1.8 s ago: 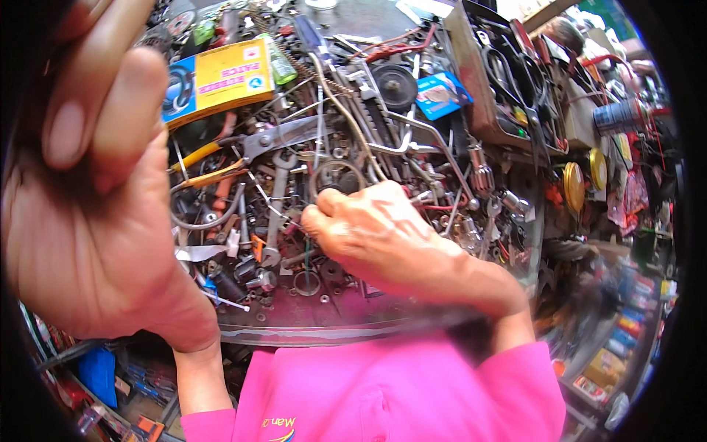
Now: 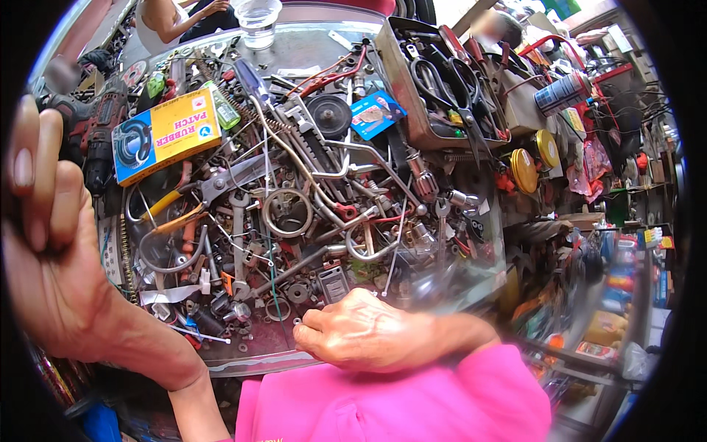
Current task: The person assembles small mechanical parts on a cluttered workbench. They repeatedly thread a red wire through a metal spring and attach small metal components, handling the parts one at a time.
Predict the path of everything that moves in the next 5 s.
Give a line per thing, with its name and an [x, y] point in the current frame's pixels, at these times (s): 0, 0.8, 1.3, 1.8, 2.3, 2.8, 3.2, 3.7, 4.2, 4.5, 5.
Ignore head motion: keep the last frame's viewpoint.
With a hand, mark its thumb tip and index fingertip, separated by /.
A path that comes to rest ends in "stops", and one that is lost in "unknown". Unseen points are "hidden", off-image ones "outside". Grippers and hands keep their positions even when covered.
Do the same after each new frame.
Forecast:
metal coil spring: hidden [118, 109] [213, 137] [193, 138] [179, 117] [194, 119] [204, 132] hidden hidden hidden hidden
dark threaded rod with silver head: hidden [118, 91] [223, 98] [200, 107] [185, 94] [199, 100] [211, 108] [320, 121] [346, 150] [352, 146] [349, 144]
small brass flanged nut: hidden hidden hidden hidden hidden hidden hidden [412, 223] [405, 103] [391, 115] [380, 126]
right hand: [324, 348]/[318, 335] [378, 229]/[373, 206] [401, 216]/[400, 202] [404, 221]/[402, 205] [409, 224]/[409, 215] [402, 241]/[399, 228] [404, 249]/[401, 237] [423, 226]/[423, 217] [442, 87]/[389, 82] [414, 103]/[382, 89] [405, 114]/[362, 107]

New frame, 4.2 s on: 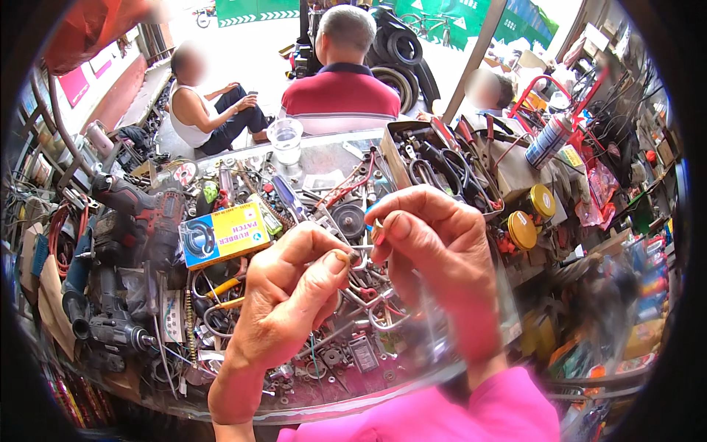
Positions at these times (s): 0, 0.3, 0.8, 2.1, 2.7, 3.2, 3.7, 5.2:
dark threaded rod with silver head: [352, 259] [356, 256] [356, 253] [335, 272] hidden hidden hidden hidden
small brass flanged nut: [378, 232] [374, 237] [370, 243] [368, 243] [381, 228] [364, 244] hidden hidden
left hand: [343, 256]/[349, 262] [343, 255]/[348, 263] [344, 254]/[349, 260] [356, 262]/[358, 252] [353, 253]/[358, 250] [362, 255]/[362, 253] [362, 270]/[360, 273] [378, 281]/[374, 275]
right hand: [393, 223]/[371, 218] [383, 232]/[371, 219] [380, 237]/[361, 231] [381, 243]/[368, 235] [394, 232]/[389, 220] [370, 255]/[375, 233] [376, 271]/[378, 244] [372, 263]/[410, 268]

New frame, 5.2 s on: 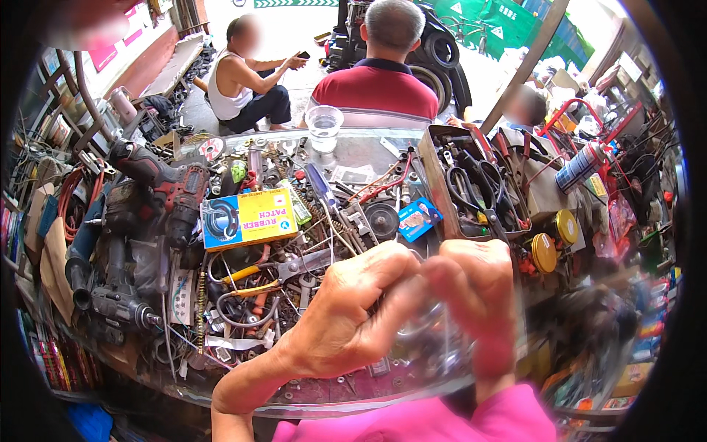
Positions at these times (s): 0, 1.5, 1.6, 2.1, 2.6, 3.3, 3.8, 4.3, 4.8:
metal coil spring: hidden hidden hidden [398, 262] [409, 268] [384, 282] [387, 281] [385, 277] [385, 274]
left hand: [416, 291]/[413, 284] [388, 262]/[392, 276] [388, 261]/[394, 275] [381, 250]/[388, 261] [391, 260]/[393, 275] [391, 254]/[400, 273] [395, 254]/[405, 265] [392, 250]/[402, 264] [392, 248]/[402, 264]
right hand: [415, 273]/[447, 281] [398, 277]/[417, 270] [400, 273]/[418, 267] [391, 294]/[413, 288] [436, 317]/[434, 314] [447, 298]/[440, 288] [428, 243]/[412, 227] [424, 259]/[410, 227] [420, 257]/[413, 229]

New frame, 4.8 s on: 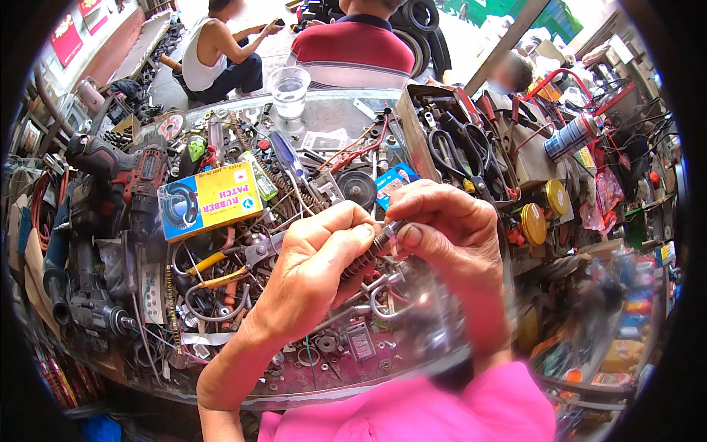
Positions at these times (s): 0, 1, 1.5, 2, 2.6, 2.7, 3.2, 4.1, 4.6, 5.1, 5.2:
metal coil spring: [362, 260] hidden hidden hidden hidden hidden [378, 254] [386, 290] [390, 306] [397, 313] [415, 297]
dark threaded rod with silver head: [373, 248] hidden hidden hidden hidden hidden [383, 249] [370, 294] [364, 313] [357, 327] [341, 322]
small silver nut: [394, 230] [393, 237] [392, 241] [401, 253] [396, 245] [396, 244] [448, 224] hidden hidden hidden hidden
left hand: [369, 229]/[382, 247] [377, 239]/[382, 259] [378, 248]/[379, 267] [376, 252]/[376, 271] [380, 252]/[380, 270] [380, 252]/[380, 270] [372, 239]/[377, 261] [422, 293]/[403, 281] [378, 325]/[380, 301] [343, 339]/[347, 319] [328, 333]/[332, 318]
right hand: [404, 241]/[393, 205] [393, 247]/[404, 235] [389, 255]/[411, 252] [386, 268]/[413, 255] [401, 250]/[421, 262] [401, 253]/[420, 261] [457, 220]/[437, 220] [412, 298]/[414, 267] [421, 311]/[422, 288] [421, 308]/[422, 286] [436, 294]/[437, 276]

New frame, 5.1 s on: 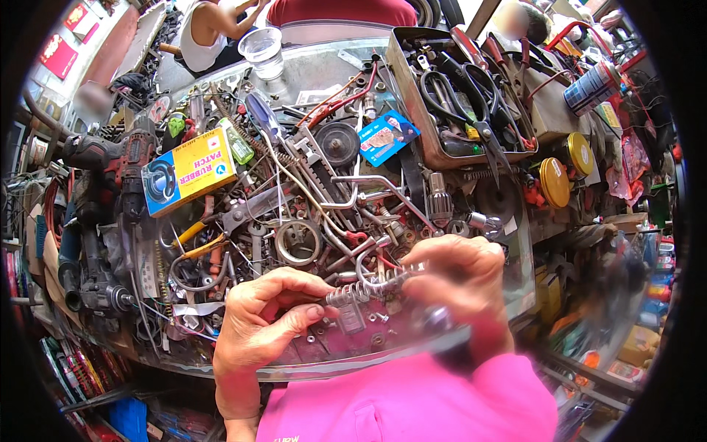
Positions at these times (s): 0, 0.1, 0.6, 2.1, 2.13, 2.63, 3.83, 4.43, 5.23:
metal coil spring: [376, 284] [398, 265] [386, 253] [507, 244] [506, 243] [470, 247] [404, 240] [406, 240] [410, 228]
dark threaded rod with silver head: [334, 298] [317, 292] [239, 251] [343, 231] [346, 230] hidden hidden hidden [352, 265]
bent metal tube with red end: [309, 197] [309, 197] [309, 197] hidden hidden [309, 220] [252, 236] stops
left hand: [317, 311]/[321, 289] [303, 304]/[306, 288] [235, 265]/[234, 256] [360, 233]/[379, 215] [360, 235]/[380, 218] [340, 295]/[362, 283] [267, 280]/[270, 268] [345, 283]/[358, 259] [333, 282]/[334, 274]
right hand: [406, 280]/[408, 252] [424, 263]/[427, 240] [410, 253]/[414, 234] [522, 242]/[499, 231] [520, 240]/[499, 230] [508, 230]/[492, 221] [425, 243]/[433, 226] [423, 245]/[434, 227] [429, 234]/[442, 200]

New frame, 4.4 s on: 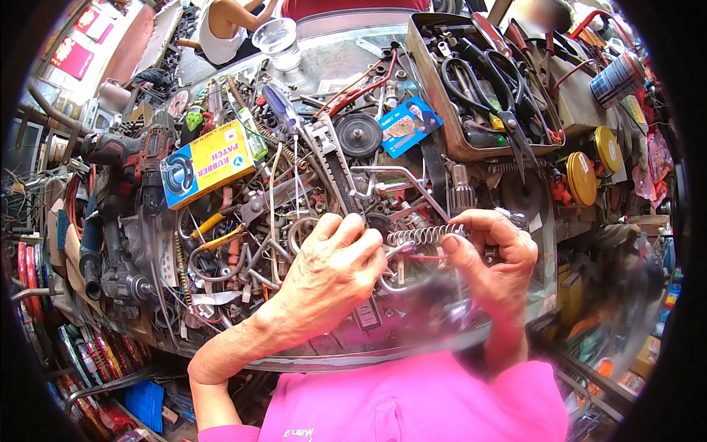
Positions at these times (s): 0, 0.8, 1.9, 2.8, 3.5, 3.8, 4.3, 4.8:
metal coil spring: [425, 235] [431, 222] [424, 226] stops
dark threaded rod with silver head: hidden [370, 258] [348, 240] [385, 285] [384, 289] [374, 292] [385, 265] [397, 234]
left hand: [363, 276]/[377, 252] [350, 275]/[350, 267] [344, 249]/[350, 226] [375, 294]/[369, 279] [374, 289]/[387, 277] [380, 294]/[384, 287] [431, 242]/[420, 234] [409, 246]/[401, 230]
right hand: [443, 240]/[456, 221] [450, 229]/[465, 193] [383, 296]/[403, 262] [379, 304]/[390, 275] [395, 282]/[396, 266] [383, 295]/[387, 277] [438, 225]/[427, 221] [413, 230]/[408, 227]

